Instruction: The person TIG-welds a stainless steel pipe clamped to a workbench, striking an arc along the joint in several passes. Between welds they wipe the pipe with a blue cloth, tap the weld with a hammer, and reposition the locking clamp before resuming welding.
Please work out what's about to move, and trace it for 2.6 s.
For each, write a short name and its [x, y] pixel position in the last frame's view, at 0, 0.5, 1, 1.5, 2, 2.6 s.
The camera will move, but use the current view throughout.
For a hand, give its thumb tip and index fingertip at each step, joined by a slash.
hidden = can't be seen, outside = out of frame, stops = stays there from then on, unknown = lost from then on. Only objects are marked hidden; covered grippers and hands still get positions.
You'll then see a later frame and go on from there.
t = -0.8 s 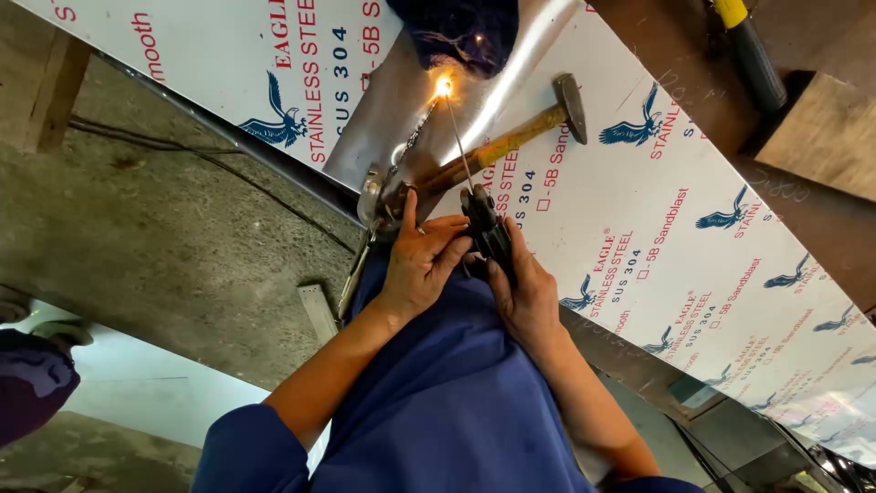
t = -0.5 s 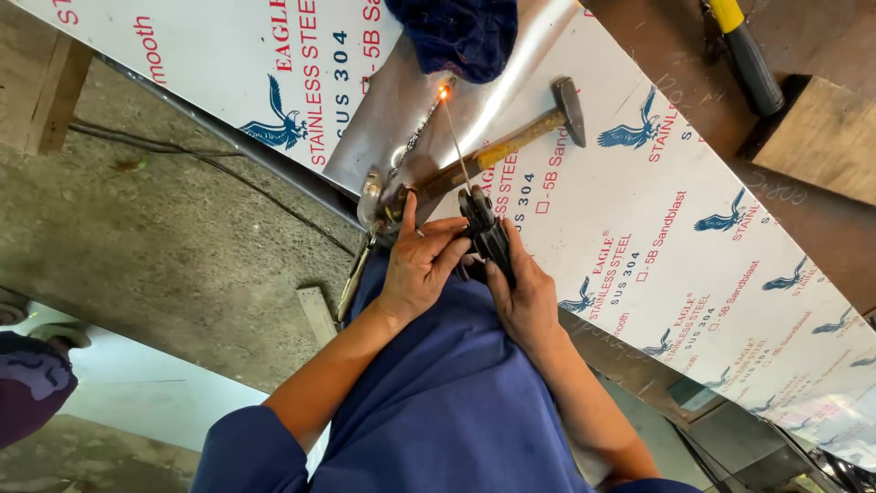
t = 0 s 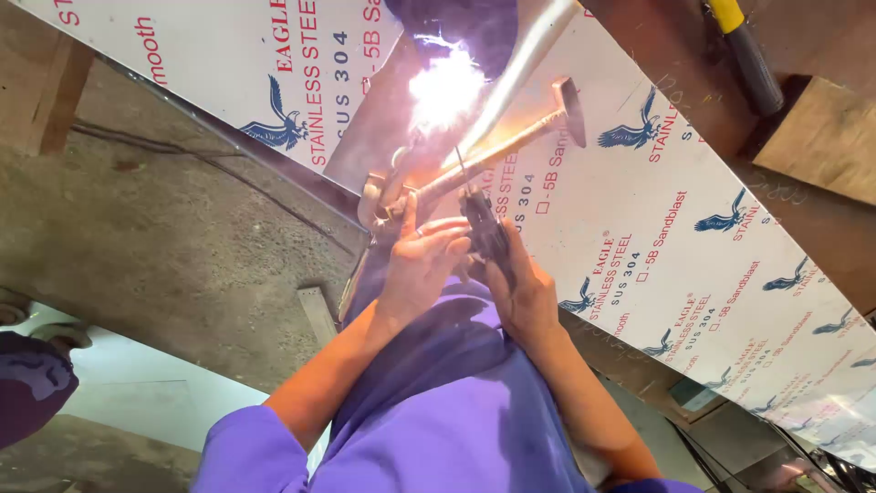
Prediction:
black welding electrode holder with rod: [486, 233] [486, 233] [497, 237] [541, 255] [551, 283] [544, 327]
blue cloth: [457, 25] [457, 25] [457, 25] [467, 36] [425, 74] [423, 79]
left hand: [465, 242]/[466, 233] [465, 243]/[467, 232] [470, 242]/[472, 233] [479, 78]/[490, 54] [422, 107]/[432, 84] [426, 112]/[440, 72]
right hand: [492, 264]/[513, 220] [490, 264]/[511, 220] [499, 267]/[521, 225] [534, 286]/[569, 251] [538, 316]/[579, 280] [531, 353]/[563, 319]

